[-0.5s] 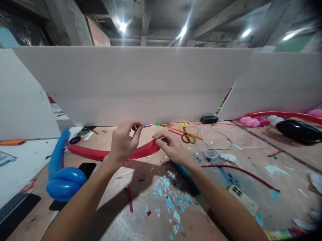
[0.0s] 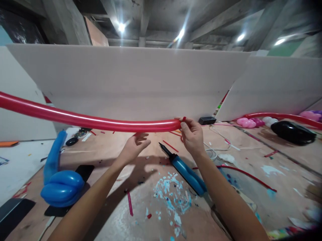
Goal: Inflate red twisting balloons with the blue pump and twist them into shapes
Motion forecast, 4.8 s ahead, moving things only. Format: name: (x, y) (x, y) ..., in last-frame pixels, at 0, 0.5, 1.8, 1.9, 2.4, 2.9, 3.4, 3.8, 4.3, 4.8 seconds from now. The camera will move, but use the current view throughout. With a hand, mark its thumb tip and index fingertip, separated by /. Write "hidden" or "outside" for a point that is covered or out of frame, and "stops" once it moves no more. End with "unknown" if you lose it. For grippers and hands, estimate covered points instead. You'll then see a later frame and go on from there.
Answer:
long inflated red balloon: (96, 123) (122, 131) (136, 127) (136, 127) (135, 124) (111, 127) (103, 150) (107, 155) (118, 161) (118, 159)
left hand: (148, 139)/(147, 137) (96, 121)/(96, 123) (107, 126)/(104, 122) (108, 126)/(105, 123) (103, 123)/(97, 122) (131, 141)/(130, 135) (143, 151)/(139, 139) (148, 153)/(142, 146) (156, 165)/(154, 160) (154, 166)/(152, 163)
right hand: (182, 122)/(179, 120) (186, 122)/(187, 121) (195, 121)/(192, 127) (195, 121)/(193, 127) (187, 121)/(189, 125) (169, 131)/(167, 132) (160, 133)/(159, 137) (160, 136)/(159, 137) (166, 139)/(167, 147) (162, 141)/(165, 150)

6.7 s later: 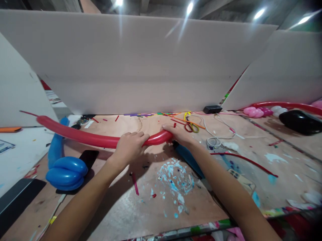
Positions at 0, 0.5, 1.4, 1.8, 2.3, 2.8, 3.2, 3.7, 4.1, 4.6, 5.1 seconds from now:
long inflated red balloon: (108, 142) (102, 144) (104, 143) (111, 143) (112, 142) (114, 140) (111, 144) (132, 134) (133, 137) (136, 137) (137, 135)
uninflated red balloon: (241, 157) (210, 154) (226, 145) stops
left hand: (148, 145)/(146, 141) (145, 138)/(138, 132) (146, 140)/(140, 134) (152, 143)/(147, 132) (153, 140)/(145, 130) (151, 140)/(145, 141) (150, 140)/(147, 142) (145, 135)/(139, 126) (147, 139)/(142, 130) (147, 138)/(143, 130) (148, 139)/(143, 126)

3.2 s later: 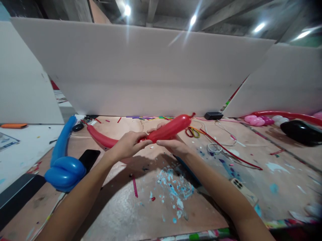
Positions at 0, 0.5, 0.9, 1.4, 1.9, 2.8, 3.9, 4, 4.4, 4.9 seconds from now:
long inflated red balloon: (115, 143) (135, 136) (136, 139) (139, 138) (140, 137) (144, 123) (165, 128) (168, 133) (169, 134) (175, 145)
left hand: (152, 142)/(149, 144) (147, 136)/(142, 128) (149, 141)/(145, 131) (150, 140)/(145, 132) (150, 141)/(146, 128) (158, 170)/(162, 153) (150, 143)/(153, 133) (149, 145)/(154, 136) (157, 169)/(163, 163) (149, 182)/(170, 188)
right hand: (157, 143)/(157, 129) (166, 129)/(166, 127) (172, 125)/(172, 119) (170, 126)/(170, 119) (172, 126)/(169, 119) unknown

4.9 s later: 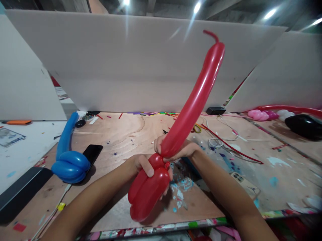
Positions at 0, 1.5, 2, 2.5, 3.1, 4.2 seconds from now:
long inflated red balloon: (175, 139) (186, 168) (175, 148) (150, 133) (167, 122) (161, 122)
right hand: (168, 165)/(161, 154) (187, 198)/(171, 197) (180, 170)/(159, 170) (155, 153)/(147, 148) (155, 140)/(157, 137) (160, 129)/(162, 119)

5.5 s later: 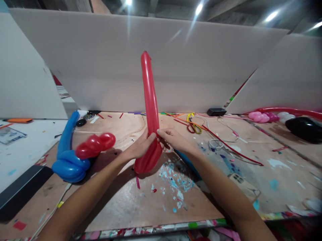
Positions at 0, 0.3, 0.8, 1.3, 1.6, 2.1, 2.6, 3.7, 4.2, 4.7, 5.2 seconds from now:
long inflated red balloon: (153, 122) (151, 120) (154, 121) (115, 97) (103, 87) (94, 86) (114, 91) (151, 114) (150, 144) (144, 138) (162, 134)
red balloon flower: (96, 145) (96, 145) (96, 145) (141, 135) (139, 127) (163, 116) hidden (279, 126) stops
right hand: (156, 130)/(159, 142) (155, 130)/(157, 140) (153, 138)/(152, 142) (145, 139)/(142, 126) (146, 137)/(142, 127) (178, 120)/(164, 120) (197, 111)/(189, 107) (149, 134)/(146, 134) (150, 139)/(145, 137) (148, 133)/(149, 135) (161, 113)/(163, 119)

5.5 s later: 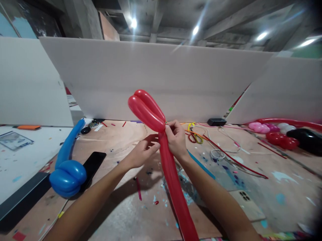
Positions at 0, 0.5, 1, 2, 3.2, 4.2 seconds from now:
long inflated red balloon: (166, 147) (162, 154) (162, 146) (160, 141) (162, 144) (158, 145)
left hand: (161, 143)/(164, 137) (157, 128)/(164, 128) (158, 120)/(163, 121) (161, 122)/(161, 118) unknown
right hand: (165, 125)/(166, 130) (160, 128)/(159, 130) (161, 130)/(158, 128) (162, 130)/(159, 128) (165, 125)/(163, 125) (162, 130)/(161, 129)

